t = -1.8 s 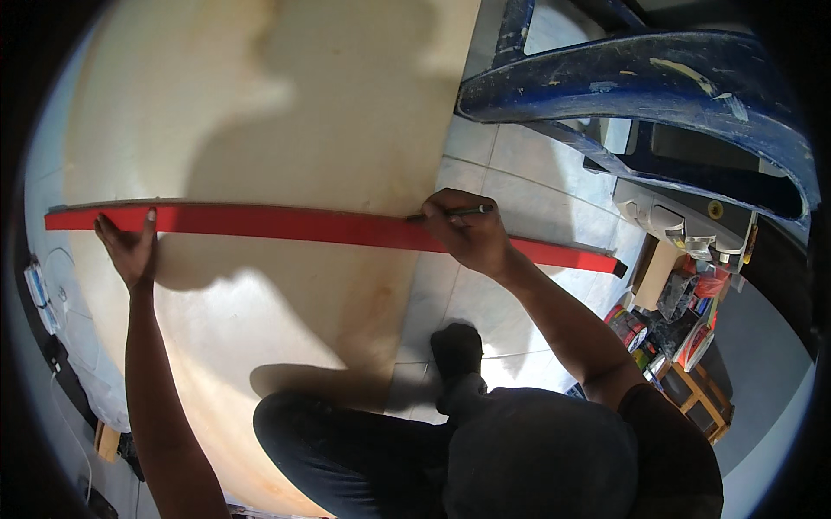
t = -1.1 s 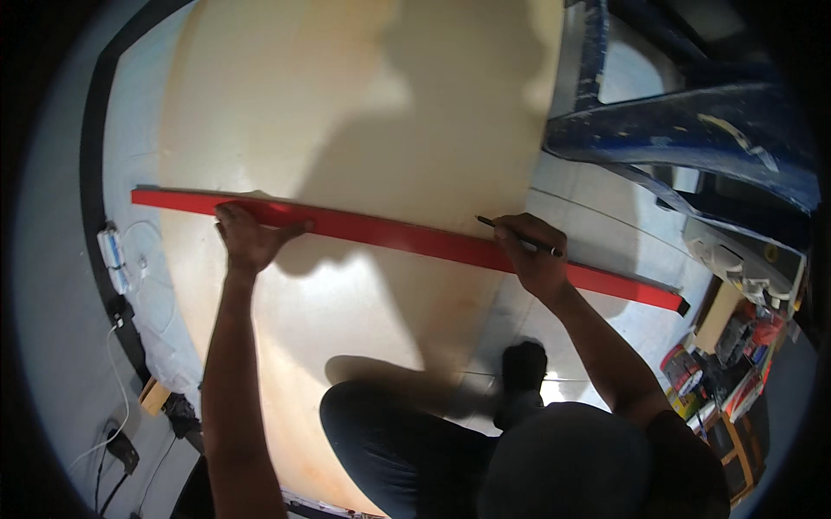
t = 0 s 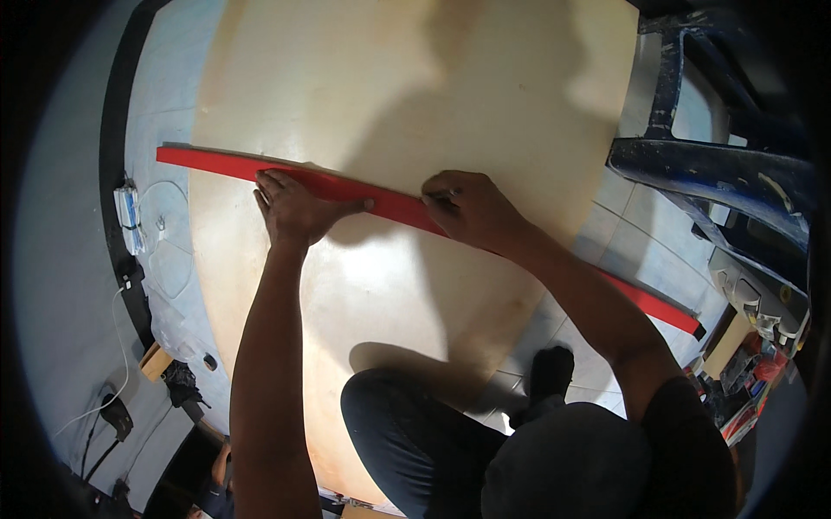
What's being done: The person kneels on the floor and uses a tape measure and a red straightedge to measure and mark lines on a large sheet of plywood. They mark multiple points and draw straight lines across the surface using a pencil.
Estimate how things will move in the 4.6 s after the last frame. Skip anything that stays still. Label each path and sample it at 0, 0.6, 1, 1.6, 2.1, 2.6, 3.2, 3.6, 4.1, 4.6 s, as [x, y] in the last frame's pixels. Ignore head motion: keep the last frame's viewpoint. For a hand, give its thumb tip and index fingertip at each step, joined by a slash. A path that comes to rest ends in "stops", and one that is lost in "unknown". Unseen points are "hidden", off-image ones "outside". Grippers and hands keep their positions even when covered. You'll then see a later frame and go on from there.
long red straightedge: [410, 211] [451, 227] [459, 232] [478, 239] [476, 237] [474, 237] [474, 236] [473, 236] [474, 234] [407, 212]
black pencil: [441, 195] [574, 257] [596, 268] [589, 264] [576, 266] [573, 267] [576, 266] [575, 265] [577, 266] [446, 161]
left hand: [363, 208]/[267, 171] [352, 207]/[261, 174] [348, 205]/[262, 174] [342, 205]/[261, 176] [339, 204]/[257, 171] [338, 205]/[256, 173] [339, 202]/[266, 175] [342, 204]/[262, 174] [342, 204]/[266, 173] [366, 205]/[265, 169]
right hand: [429, 199]/[430, 197] [558, 255]/[554, 249] [581, 262]/[579, 255] [566, 282]/[581, 254] [537, 284]/[566, 248] [535, 284]/[565, 248] [549, 278]/[565, 247] [549, 279]/[565, 247] [551, 278]/[567, 246] [428, 168]/[426, 170]

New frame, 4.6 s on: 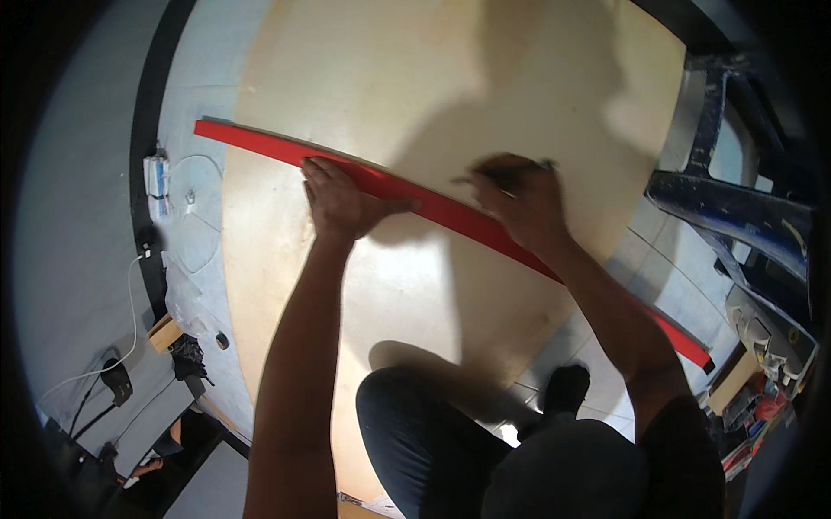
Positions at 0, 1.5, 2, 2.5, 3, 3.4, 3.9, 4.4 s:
long red straightedge: [454, 217] [447, 215] [440, 206] [457, 217] [462, 221] [470, 225] [475, 233] [473, 233]
black pencil: [504, 173] [370, 140] [478, 193] [533, 227] [557, 244] [589, 269] [640, 296] [618, 295]
left hand: [415, 204]/[318, 154] [417, 205]/[317, 158] [415, 206]/[317, 157] [408, 203]/[311, 157] [400, 203]/[311, 157] [396, 201]/[313, 157] [384, 200]/[316, 163] [383, 198]/[312, 160]
right hand: [486, 177]/[483, 179] [359, 151]/[365, 150] [467, 197]/[470, 197] [519, 230]/[522, 228] [543, 246]/[546, 244] [576, 267]/[572, 261] [625, 292]/[624, 288] [605, 286]/[603, 281]

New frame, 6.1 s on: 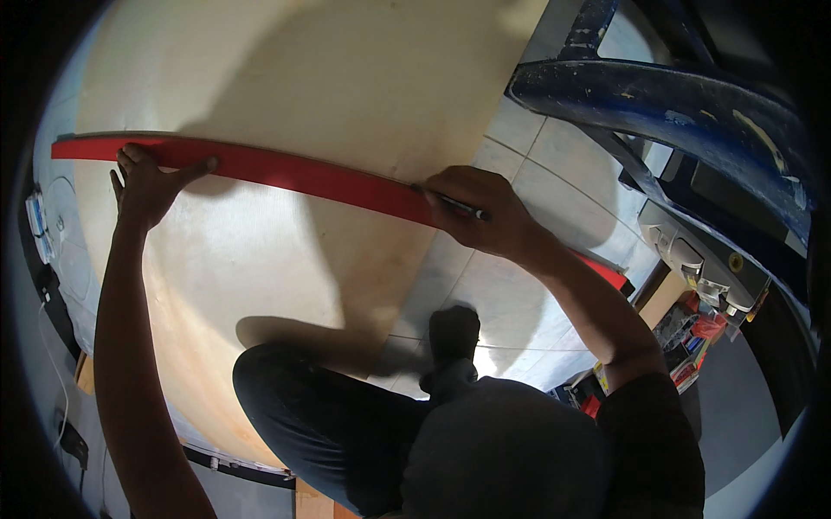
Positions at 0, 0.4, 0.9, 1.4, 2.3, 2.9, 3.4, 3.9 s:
long red straightedge: [309, 176] [325, 180] [338, 181] [284, 203] [193, 287] outside hidden [86, 459]
black pencil: [452, 202] [543, 195] [491, 237] [473, 274] [519, 323] outside hidden hidden
left hand: [206, 166]/[132, 148] [206, 165]/[135, 146] [213, 161]/[130, 147] [259, 192]/[240, 193] unknown
right hand: [431, 202]/[428, 194] [519, 188]/[516, 179] [475, 240]/[484, 222] [458, 278]/[465, 264] [475, 322]/[513, 299] outside unknown

